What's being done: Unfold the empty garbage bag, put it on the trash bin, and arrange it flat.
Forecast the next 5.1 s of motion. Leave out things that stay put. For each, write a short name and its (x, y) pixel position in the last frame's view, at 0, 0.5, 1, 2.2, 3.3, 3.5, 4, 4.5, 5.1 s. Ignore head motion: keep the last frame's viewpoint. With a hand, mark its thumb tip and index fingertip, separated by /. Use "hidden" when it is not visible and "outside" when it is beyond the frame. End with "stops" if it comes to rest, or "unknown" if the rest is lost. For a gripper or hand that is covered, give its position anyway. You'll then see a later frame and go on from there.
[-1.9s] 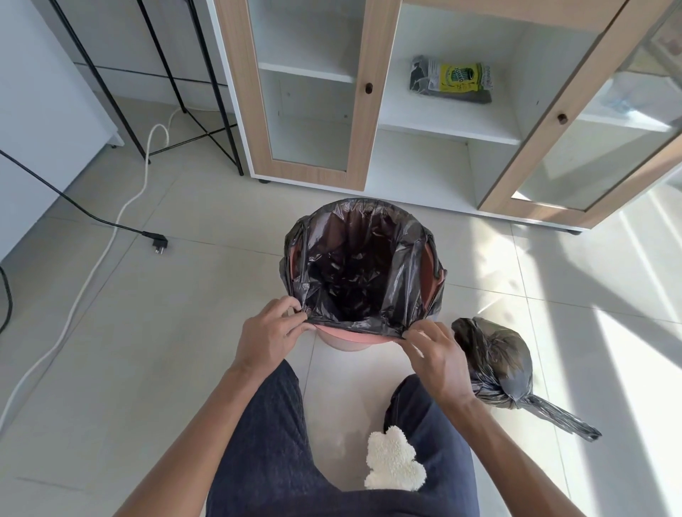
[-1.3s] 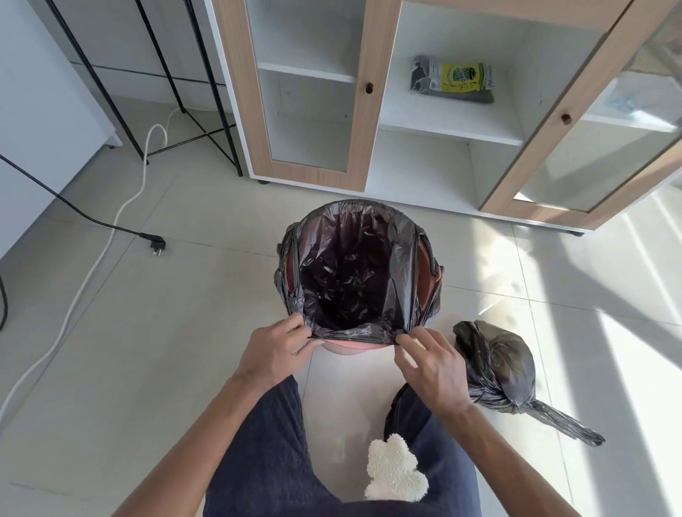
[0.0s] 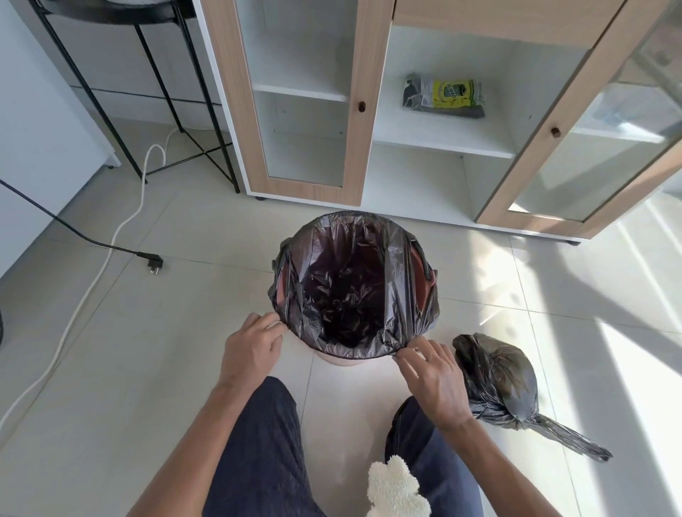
black bin liner: (353, 285) (353, 285) (351, 286) (361, 286) (366, 291) (364, 292) (363, 285) (353, 280) (353, 280)
left hand: (270, 334)/(281, 336) (263, 316)/(280, 310) (284, 269)/(276, 268) (286, 274)/(285, 287) (296, 288)/(281, 249) (307, 285)/(280, 249) (325, 288)/(302, 253) (380, 339)/(374, 309) (498, 392)/(482, 361)
right hand: (403, 356)/(407, 360) (429, 331)/(426, 329) (408, 281)/(419, 300) (443, 272)/(443, 278) (388, 315)/(391, 304) (375, 327)/(382, 314) (391, 295)/(397, 277) (475, 372)/(488, 353) (539, 427)/(557, 412)

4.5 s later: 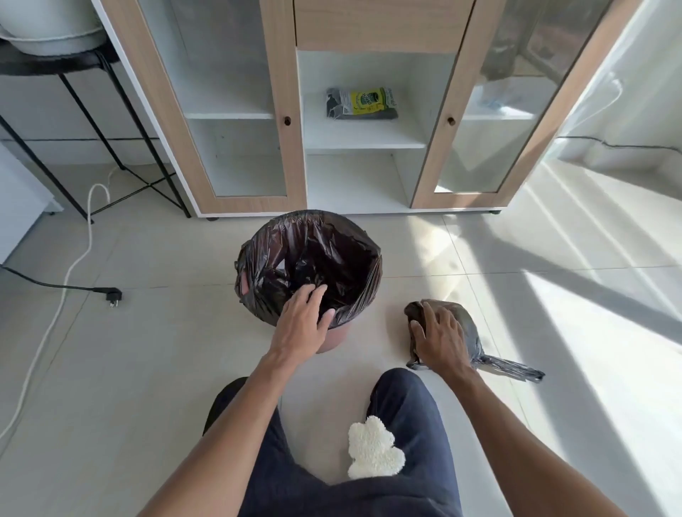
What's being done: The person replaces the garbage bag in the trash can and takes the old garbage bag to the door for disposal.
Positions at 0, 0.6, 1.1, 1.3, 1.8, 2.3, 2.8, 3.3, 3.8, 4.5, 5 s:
tied full garbage bag: (450, 333) (450, 333) (446, 335) (455, 333) (473, 304) (504, 275) (624, 164) hidden hidden hidden hidden
left hand: (329, 308)/(321, 285) (441, 339)/(426, 318) (438, 359)/(423, 336) (446, 342)/(429, 326) (456, 307)/(441, 282) (472, 265)/(466, 245) (563, 144)/(548, 136) unknown
right hand: (416, 322)/(426, 307) (483, 363)/(495, 349) (477, 358)/(481, 361) (487, 348)/(489, 352) (511, 326)/(520, 335) (547, 310)/(570, 319) outside unknown

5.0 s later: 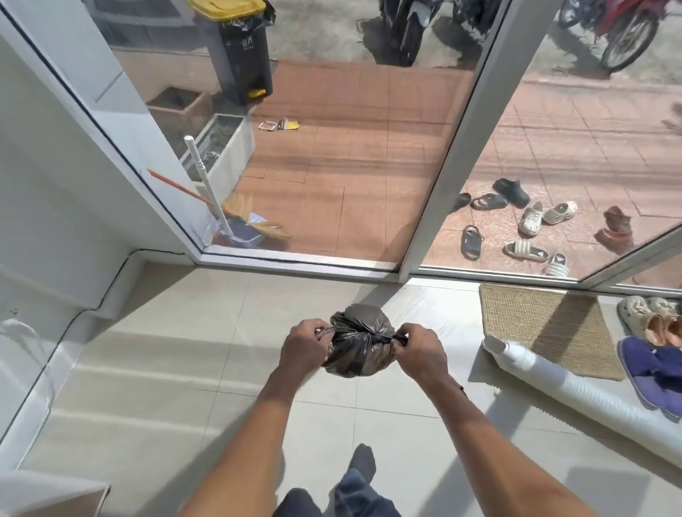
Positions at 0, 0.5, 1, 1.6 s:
tied full garbage bag: (360, 341) (357, 273) (354, 259) (356, 275)
left hand: (332, 335)/(333, 337) (335, 270)/(336, 271) (338, 265)/(339, 266) (343, 275)/(345, 276)
right hand: (395, 341)/(396, 341) (383, 274)/(380, 275) (375, 268)/(372, 267) (373, 275)/(371, 272)

